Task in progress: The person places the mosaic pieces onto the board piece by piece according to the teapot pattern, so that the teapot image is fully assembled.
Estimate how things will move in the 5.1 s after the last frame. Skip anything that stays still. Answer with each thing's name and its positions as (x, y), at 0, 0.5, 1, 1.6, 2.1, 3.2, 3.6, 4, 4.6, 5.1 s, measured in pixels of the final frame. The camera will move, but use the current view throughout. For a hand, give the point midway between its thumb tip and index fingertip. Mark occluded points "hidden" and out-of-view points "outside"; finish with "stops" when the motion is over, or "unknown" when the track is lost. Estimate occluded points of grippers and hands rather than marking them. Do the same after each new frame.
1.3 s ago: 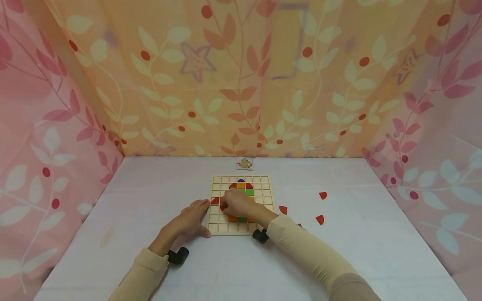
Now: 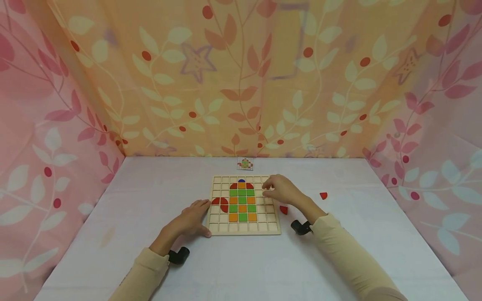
red quarter-circle mosaic piece: (324, 196) hidden hidden (324, 195) (321, 192) (309, 186) (297, 183) (289, 182) (280, 182) (269, 185)
right hand: (262, 193) (291, 188) (312, 188) (325, 198) (319, 196) (308, 188) (295, 186) (287, 185) (277, 186) (266, 188)

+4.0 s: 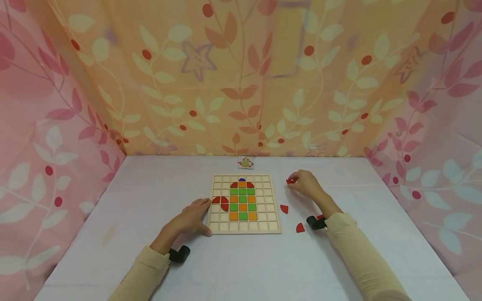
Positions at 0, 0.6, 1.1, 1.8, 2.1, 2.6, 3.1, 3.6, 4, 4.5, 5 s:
red quarter-circle mosaic piece: (290, 181) (280, 182) (270, 184) (260, 188) stops
right hand: (288, 184) (278, 185) (267, 188) (257, 193) (256, 193) (256, 194) (264, 189) (277, 197) (283, 209) stops

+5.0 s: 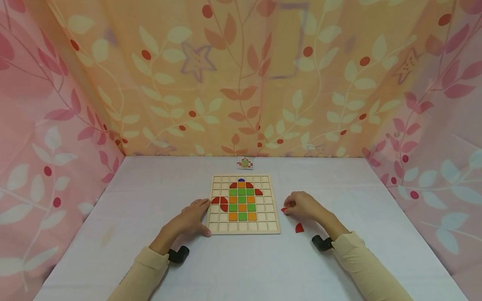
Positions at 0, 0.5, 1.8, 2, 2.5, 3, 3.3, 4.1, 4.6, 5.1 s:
red quarter-circle mosaic piece: (285, 210) (286, 209) (268, 197) stops
right hand: (284, 212) (284, 214) (266, 201) (265, 201) (266, 201) (283, 198) (296, 202) (319, 220) (320, 222) (316, 221)

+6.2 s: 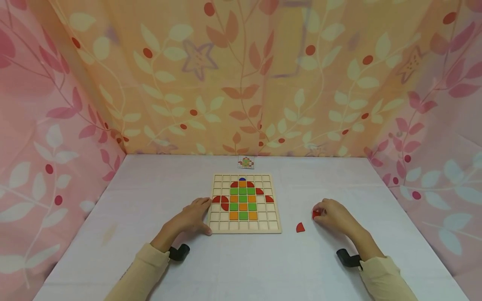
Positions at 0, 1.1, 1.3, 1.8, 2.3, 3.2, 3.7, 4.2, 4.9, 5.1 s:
red quarter-circle mosaic piece: (316, 213) (280, 201) (276, 202) (270, 204) stops
right hand: (314, 218) (277, 206) (272, 206) (267, 209) (267, 210) (291, 224) (300, 231) (297, 226) stops

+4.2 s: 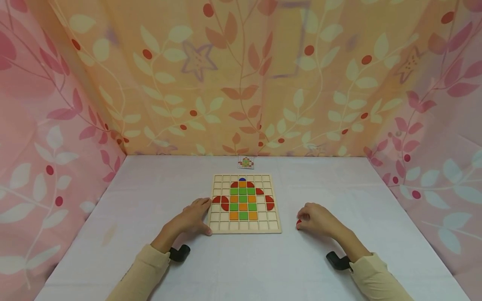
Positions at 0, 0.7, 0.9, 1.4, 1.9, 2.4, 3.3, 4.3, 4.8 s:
red quarter-circle mosaic piece: (299, 222) (299, 222) (299, 222) (300, 221) (300, 220) (299, 220) (280, 210) (262, 214) (261, 215)
right hand: (297, 226) (299, 226) (298, 225) (299, 225) (298, 225) (298, 225) (277, 214) (258, 219) (259, 217)

